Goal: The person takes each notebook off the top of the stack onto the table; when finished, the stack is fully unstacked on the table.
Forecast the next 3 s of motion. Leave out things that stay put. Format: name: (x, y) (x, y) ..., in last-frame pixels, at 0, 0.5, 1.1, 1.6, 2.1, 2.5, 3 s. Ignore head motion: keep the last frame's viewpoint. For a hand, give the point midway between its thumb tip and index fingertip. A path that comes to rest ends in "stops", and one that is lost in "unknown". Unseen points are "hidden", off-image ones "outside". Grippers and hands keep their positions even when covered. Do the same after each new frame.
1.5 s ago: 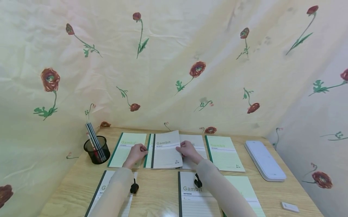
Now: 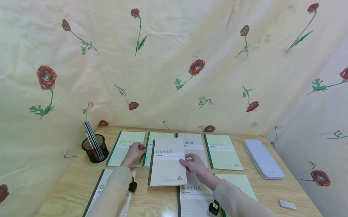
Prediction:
gray Gambit notebook with dark spine: (167, 162) (165, 175) (161, 187) (159, 193) (156, 197) (156, 198) hidden
right hand: (186, 160) (183, 173) (179, 184) (177, 190) (176, 196) (176, 198) unknown

